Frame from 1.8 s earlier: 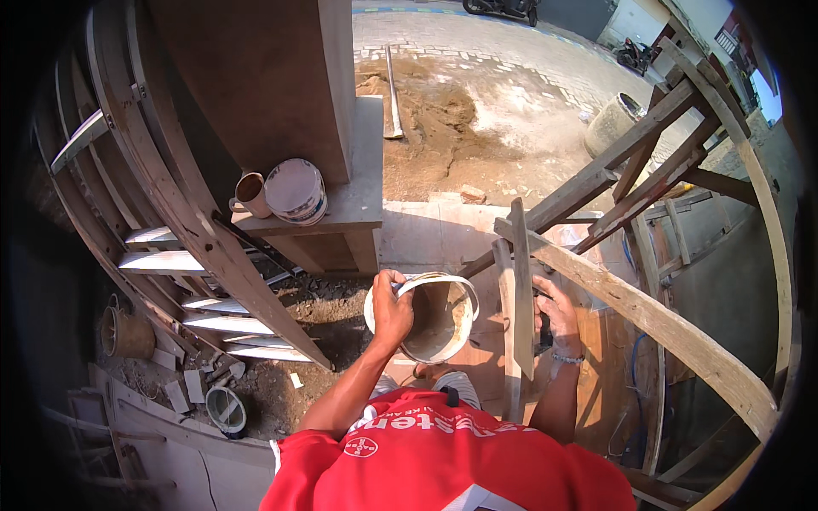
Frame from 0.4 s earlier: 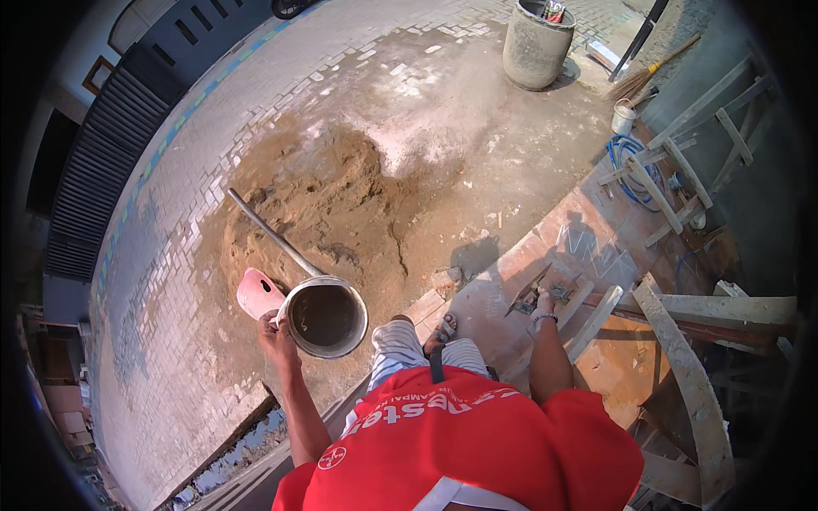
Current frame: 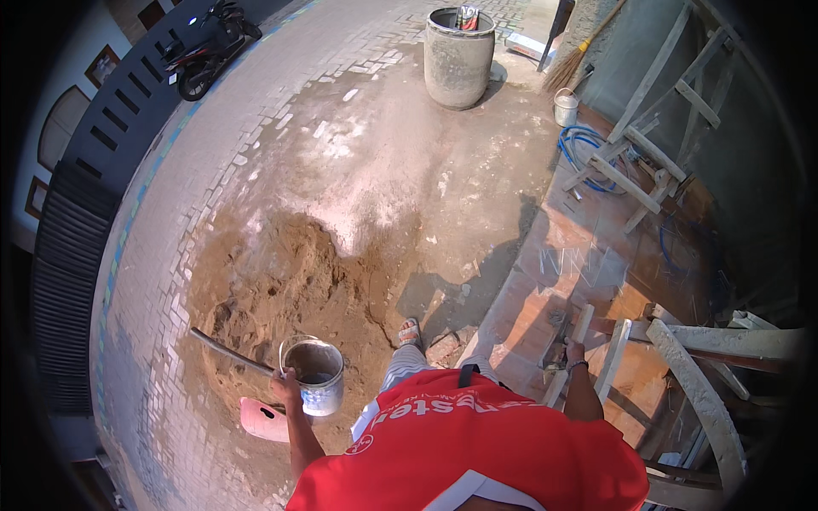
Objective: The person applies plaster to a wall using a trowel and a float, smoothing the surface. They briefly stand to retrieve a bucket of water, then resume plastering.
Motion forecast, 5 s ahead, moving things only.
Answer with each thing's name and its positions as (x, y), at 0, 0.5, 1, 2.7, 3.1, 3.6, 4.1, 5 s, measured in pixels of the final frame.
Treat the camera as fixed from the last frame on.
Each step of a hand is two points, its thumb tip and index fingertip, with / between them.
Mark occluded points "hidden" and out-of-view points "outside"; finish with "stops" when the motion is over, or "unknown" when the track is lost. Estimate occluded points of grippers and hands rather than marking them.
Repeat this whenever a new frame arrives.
white and blue plastic bucket: (313, 374) (327, 200) (355, 208) (450, 71) (451, 79) (450, 84) (453, 79) (452, 55)
long plastering float: (559, 345) (561, 319) (527, 138) (567, 104) (562, 81) (561, 86) (554, 89) (545, 109)
left hand: (290, 373)/(288, 374) (308, 219)/(298, 219) (343, 201)/(338, 205) (447, 70)/(441, 72) (468, 76)/(466, 83) (463, 87)/(457, 88) (455, 78)/(452, 81) (448, 53)/(449, 55)
right hand: (564, 344)/(561, 349) (560, 318)/(562, 328) (531, 134)/(531, 138) (571, 99)/(572, 105) (566, 75)/(568, 81) (563, 81)/(566, 88) (558, 85)/(559, 90) (549, 106)/(549, 111)

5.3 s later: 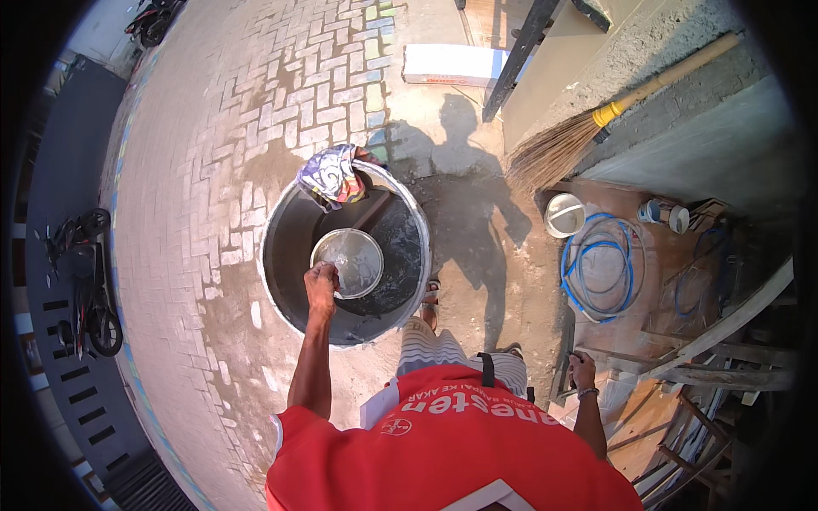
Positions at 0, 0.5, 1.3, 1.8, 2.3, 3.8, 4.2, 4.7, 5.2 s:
white and blue plastic bucket: (348, 263) (409, 289) (593, 430) (576, 507) outside outside outside outside outside
long plastering float: (565, 360) (540, 394) (458, 485) (382, 464) outside outside outside outside outside
left hand: (329, 264)/(335, 273) (335, 264)/(345, 273) (607, 419)/(598, 419) (602, 500)/(596, 499) outside outside outside outside outside
right hand: (572, 356)/(571, 353) (549, 391)/(550, 392) (462, 489)/(451, 488) (385, 473)/(367, 467) outside outside outside outside outside

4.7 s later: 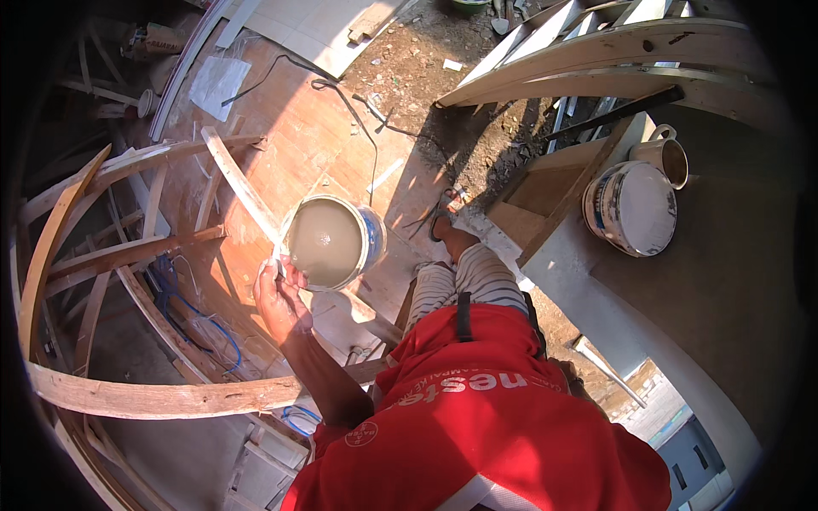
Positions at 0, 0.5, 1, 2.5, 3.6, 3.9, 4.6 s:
white and blue plastic bucket: (332, 243) (292, 112) (295, 21) hidden hidden hidden hidden
long plastering float: (532, 340) (488, 308) (435, 269) outside outside outside outside
left hand: (263, 262)/(278, 260) (207, 130)/(215, 135) (237, 49)/(242, 53) unknown
right hand: (547, 362)/(551, 363) (486, 359)/(488, 355) (438, 281)/(436, 293) outside outside outside outside

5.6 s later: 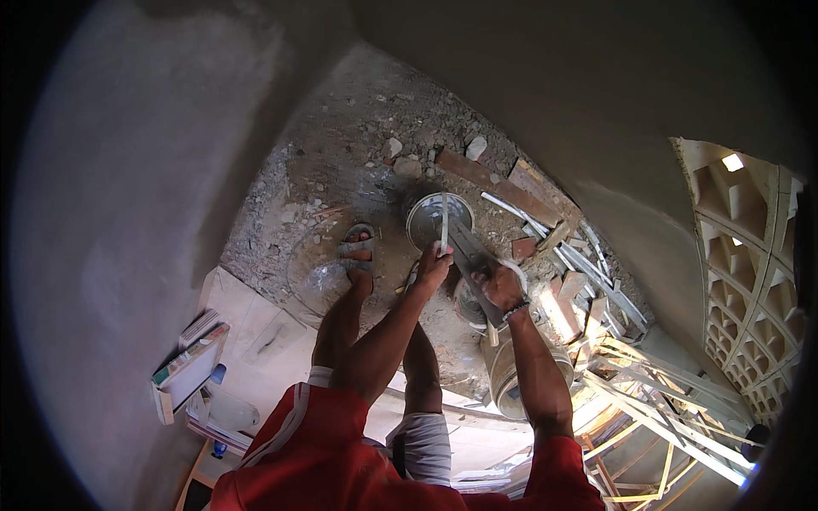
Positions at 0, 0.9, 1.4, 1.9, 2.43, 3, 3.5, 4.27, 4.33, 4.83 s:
white and blue plastic bucket: (440, 222) (466, 254) stops
left hand: (450, 255)/(448, 250) (506, 299)/(474, 288) unknown
right hand: (476, 274)/(482, 260) (480, 325)/(485, 305) (544, 389)/(560, 353) (579, 347)/(583, 314) (651, 330)/(651, 302) (656, 313)/(656, 285) (659, 325)/(663, 298) (642, 335)/(648, 312) (642, 334)/(648, 312) unknown

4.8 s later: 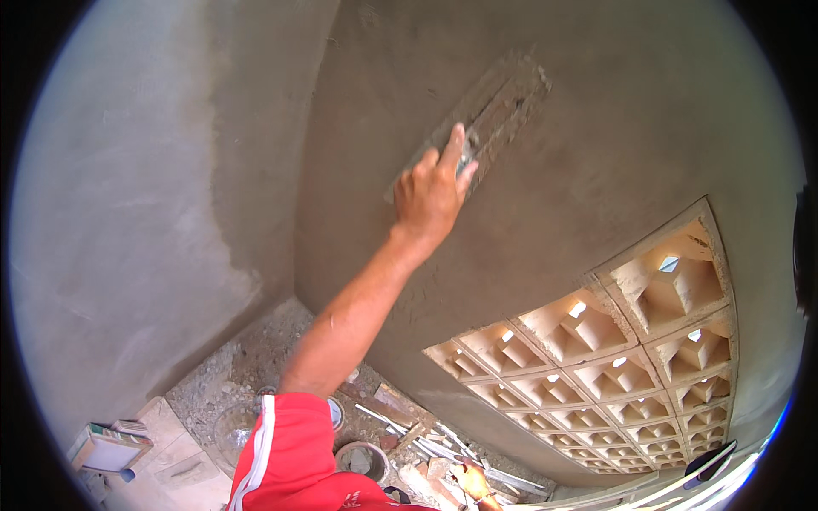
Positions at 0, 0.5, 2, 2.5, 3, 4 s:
long plastering float: (470, 138) (390, 103) (368, 71) (421, 154) (418, 79) (430, 150)
left hand: (467, 171)/(448, 136) (412, 116)/(386, 92) (393, 81)/(362, 64) (421, 153)/(398, 120) (434, 98)/(408, 71) (453, 160)/(427, 129)

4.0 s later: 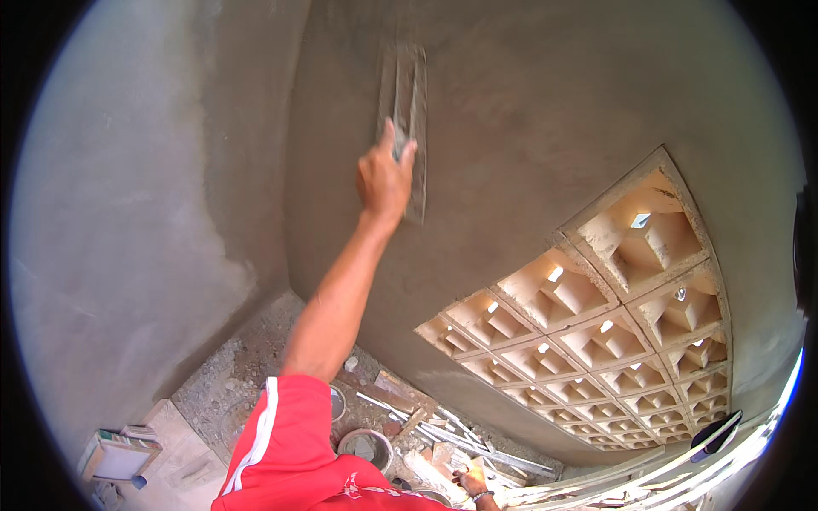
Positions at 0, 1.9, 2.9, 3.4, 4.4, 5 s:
long plastering float: (401, 133) (328, 425) (321, 120) (318, 148) (320, 123) (319, 191)
left hand: (424, 140)/(398, 114) (169, 501)/(173, 493) unknown
right hand: (454, 471)/(452, 473) (325, 417)/(331, 419) (293, 138)/(318, 144) (293, 155)/(315, 162) (295, 138)/(309, 151) (289, 203)/(296, 213)

